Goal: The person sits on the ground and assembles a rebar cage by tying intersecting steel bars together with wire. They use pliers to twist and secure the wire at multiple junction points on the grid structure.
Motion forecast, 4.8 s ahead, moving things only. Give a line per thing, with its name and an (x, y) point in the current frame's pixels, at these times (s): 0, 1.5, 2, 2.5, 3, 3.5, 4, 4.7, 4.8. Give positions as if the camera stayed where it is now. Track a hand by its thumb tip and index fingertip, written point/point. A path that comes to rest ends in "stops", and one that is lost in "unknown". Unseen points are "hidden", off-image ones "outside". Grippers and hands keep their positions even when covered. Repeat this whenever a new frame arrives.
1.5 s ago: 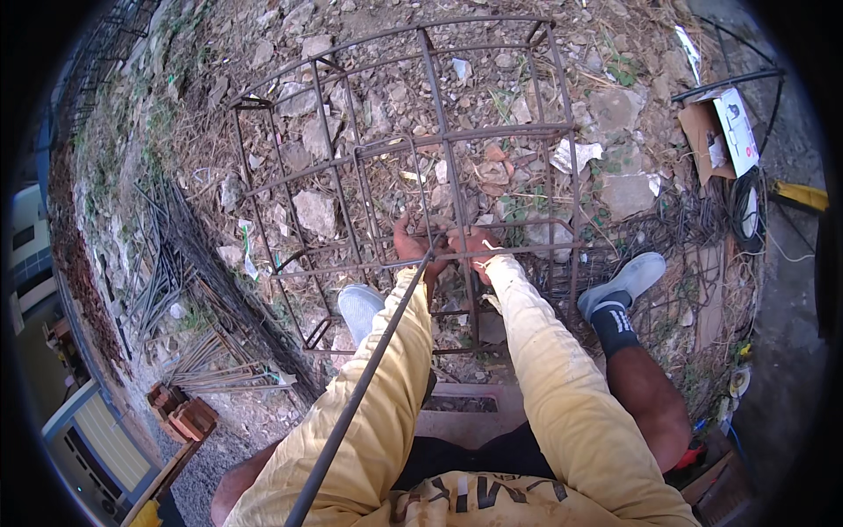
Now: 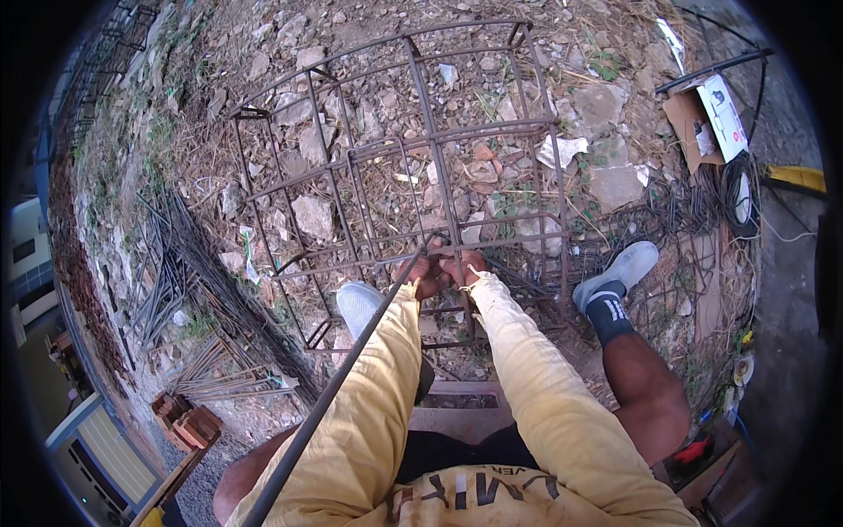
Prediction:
steel pliers: (450, 266) (479, 325) (444, 317) (479, 345) (460, 380) (422, 335) (421, 322) (476, 293) (472, 294)
left hand: (430, 242)/(442, 242) (438, 234)/(427, 241) (441, 254)/(450, 258) (418, 254)/(413, 250) (396, 265)/(407, 256) (384, 281)/(393, 262) (386, 294)/(391, 284) (460, 320)/(471, 310) (458, 320)/(468, 309)
right hand: (442, 261)/(440, 250) (472, 364)/(480, 340) (438, 337)/(437, 326) (482, 386)/(482, 363) (469, 411)/(462, 389) (429, 332)/(429, 312) (430, 318)/(428, 302) (491, 284)/(497, 268) (480, 283)/(491, 268)

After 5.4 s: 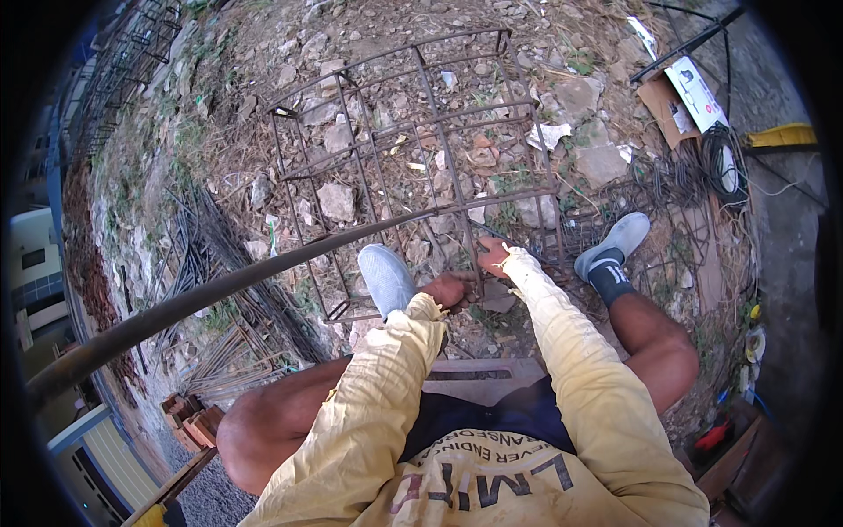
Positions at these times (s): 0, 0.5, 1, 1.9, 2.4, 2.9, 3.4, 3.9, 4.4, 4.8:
left hand: (472, 288)/(480, 278) (469, 290)/(479, 281) (467, 282)/(474, 277) (462, 277)/(461, 268) (466, 267)/(466, 257) (462, 248)/(465, 245) (471, 259)/(475, 261) (466, 240)/(469, 249) (469, 249)/(476, 249) (464, 249)/(474, 254)
right hand: (483, 256)/(494, 248) (483, 260)/(491, 249) (475, 238)/(481, 256) (489, 248)/(494, 256) (480, 236)/(489, 252) (478, 235)/(497, 238) (476, 249)/(483, 258) (489, 241)/(504, 241) (486, 243)/(493, 253) (488, 248)/(510, 228)

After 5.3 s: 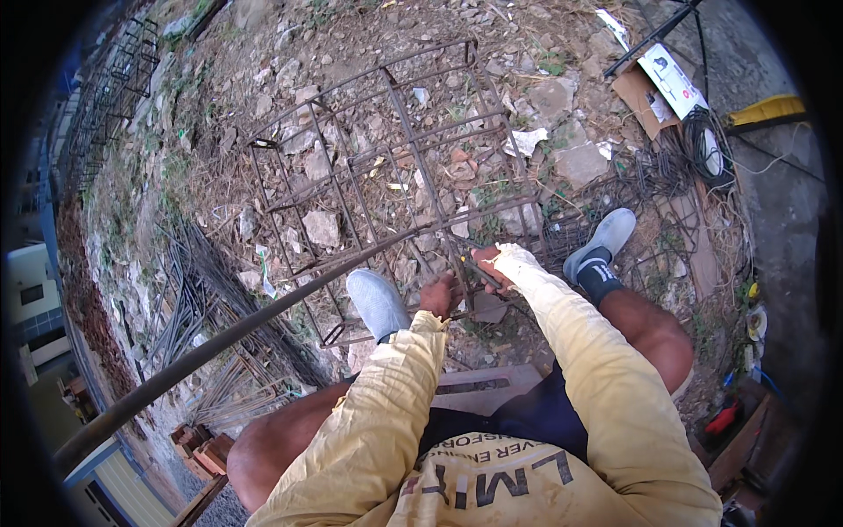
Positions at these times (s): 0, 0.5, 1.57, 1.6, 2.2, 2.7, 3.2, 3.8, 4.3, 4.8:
steel pliers: (482, 274) (478, 276) (474, 274) (474, 274) (476, 273) (476, 275) (475, 268) (464, 260) (470, 253) (467, 253)
left hand: (450, 272)/(454, 272) (452, 271)/(456, 274) (453, 272)/(457, 274) (453, 272)/(457, 274) (452, 274)/(457, 273) (438, 248)/(457, 253) (413, 254)/(432, 256) (416, 286)/(426, 287) (421, 295)/(430, 294) (422, 302)/(429, 300)
right hand: (472, 253)/(480, 275) (473, 267)/(488, 262) (469, 259)/(486, 269) (470, 257)/(488, 267) (475, 257)/(492, 247) (466, 259)/(474, 272) (477, 247)/(477, 264) (464, 238)/(466, 250) (472, 230)/(467, 239) (468, 234)/(464, 241)

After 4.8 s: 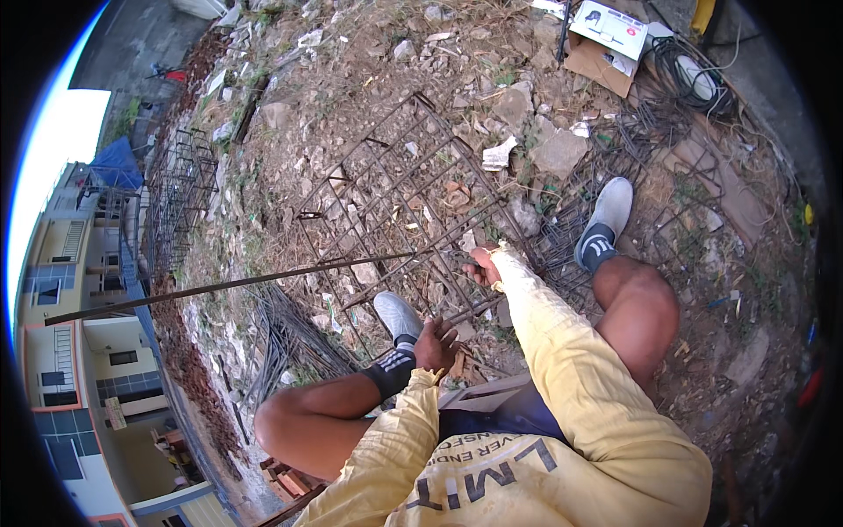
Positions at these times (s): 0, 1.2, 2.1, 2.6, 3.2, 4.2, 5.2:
steel pliers: (472, 273) (482, 276) (495, 272) (494, 274) (511, 266) (464, 371) (381, 373)
left hand: (429, 318)/(442, 317) (450, 319)/(464, 318) (481, 316)/(495, 324) (489, 312)/(504, 315) (487, 317)/(500, 325) (426, 330)/(448, 335) (311, 366)/(328, 356)
right hand: (467, 256)/(466, 263) (466, 258)/(476, 270) (485, 267)/(491, 261) (479, 260)/(485, 265) (492, 255)/(513, 246) (453, 354)/(453, 335) (439, 379)/(441, 384)

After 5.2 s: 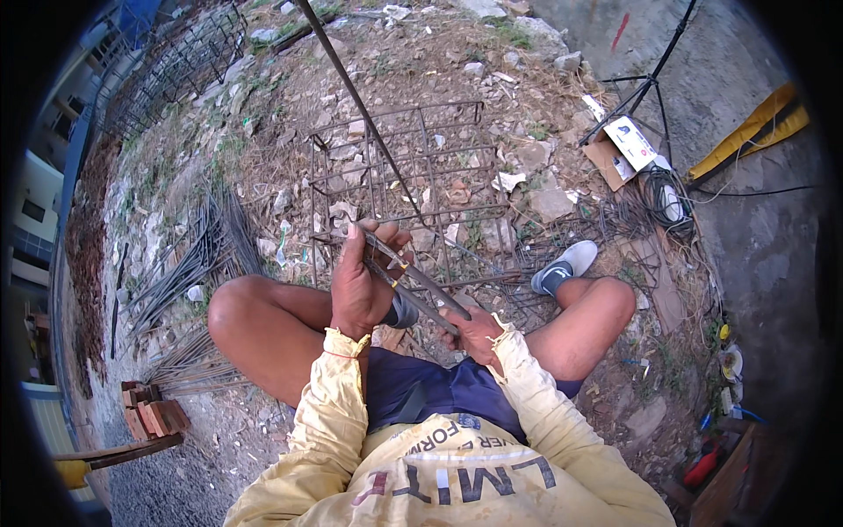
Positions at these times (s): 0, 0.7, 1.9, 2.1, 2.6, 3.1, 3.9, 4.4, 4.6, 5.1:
rebar cage with upright rod: (402, 200) (402, 200) (402, 200) (402, 200) (402, 200) (402, 200) (405, 200) (406, 200) (399, 202) (404, 181)
steel pliers: (406, 274) (473, 296) (412, 182) (491, 200) (582, 239) (548, 221) (532, 238) (521, 217) (508, 216) (509, 249)
left hand: (351, 229)/(374, 228) (473, 301)/(470, 285) (394, 172)/(422, 171) (295, 61)/(331, 66) unknown
right hand: (444, 309)/(439, 316) (441, 334)/(441, 316) (408, 241)/(404, 239) (477, 218)/(473, 215) (570, 231)/(568, 230) (537, 222)/(534, 222) (518, 254)/(521, 254) (508, 234)/(511, 235) (499, 235)/(503, 236) (498, 225)/(503, 231)

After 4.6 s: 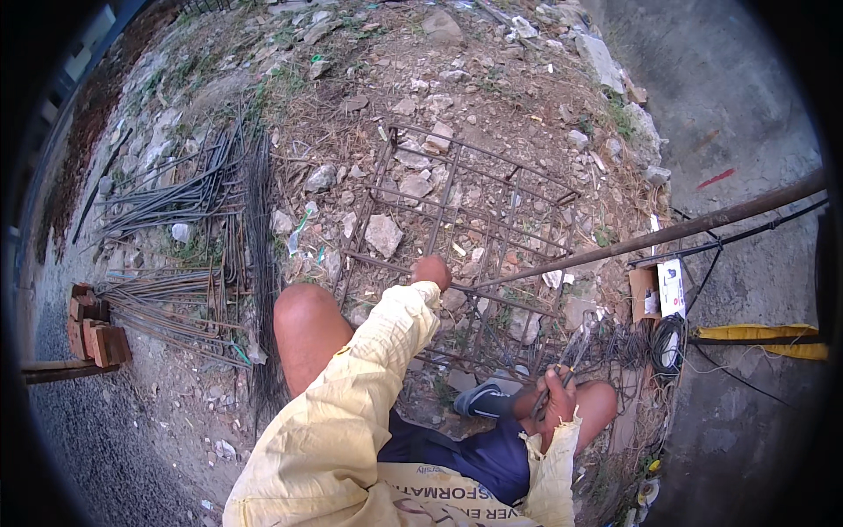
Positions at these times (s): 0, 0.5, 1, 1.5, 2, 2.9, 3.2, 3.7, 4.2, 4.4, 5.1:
rebar cage with upright rod: (457, 253) (473, 236) (448, 265) (464, 254) (459, 251) (429, 212) (411, 224) (425, 244) (424, 246) (429, 248) (441, 250)
steel pliers: (569, 358) (555, 391) (572, 332) (550, 325) (512, 327) (561, 218) (526, 183) (498, 188) (551, 218) (591, 307) (558, 385)
left hand: (445, 270)/(437, 269) (459, 267)/(460, 262) (438, 262)/(427, 246) (375, 236)/(363, 233) (375, 210)/(365, 213) (357, 257)/(367, 274) (377, 317)/(383, 325) (411, 347)/(415, 351) (442, 343)/(434, 352) (403, 231)/(387, 218) (412, 251)/(404, 246)
right hand: (553, 371)/(554, 371) (560, 368)/(559, 372) (578, 325)/(572, 322) (526, 318)/(525, 323) (513, 318)/(517, 315) (544, 217)/(544, 211) (508, 193)/(504, 187) (484, 202)/(481, 203) (543, 234)/(544, 229) (574, 323)/(573, 305) (535, 403)/(536, 388)

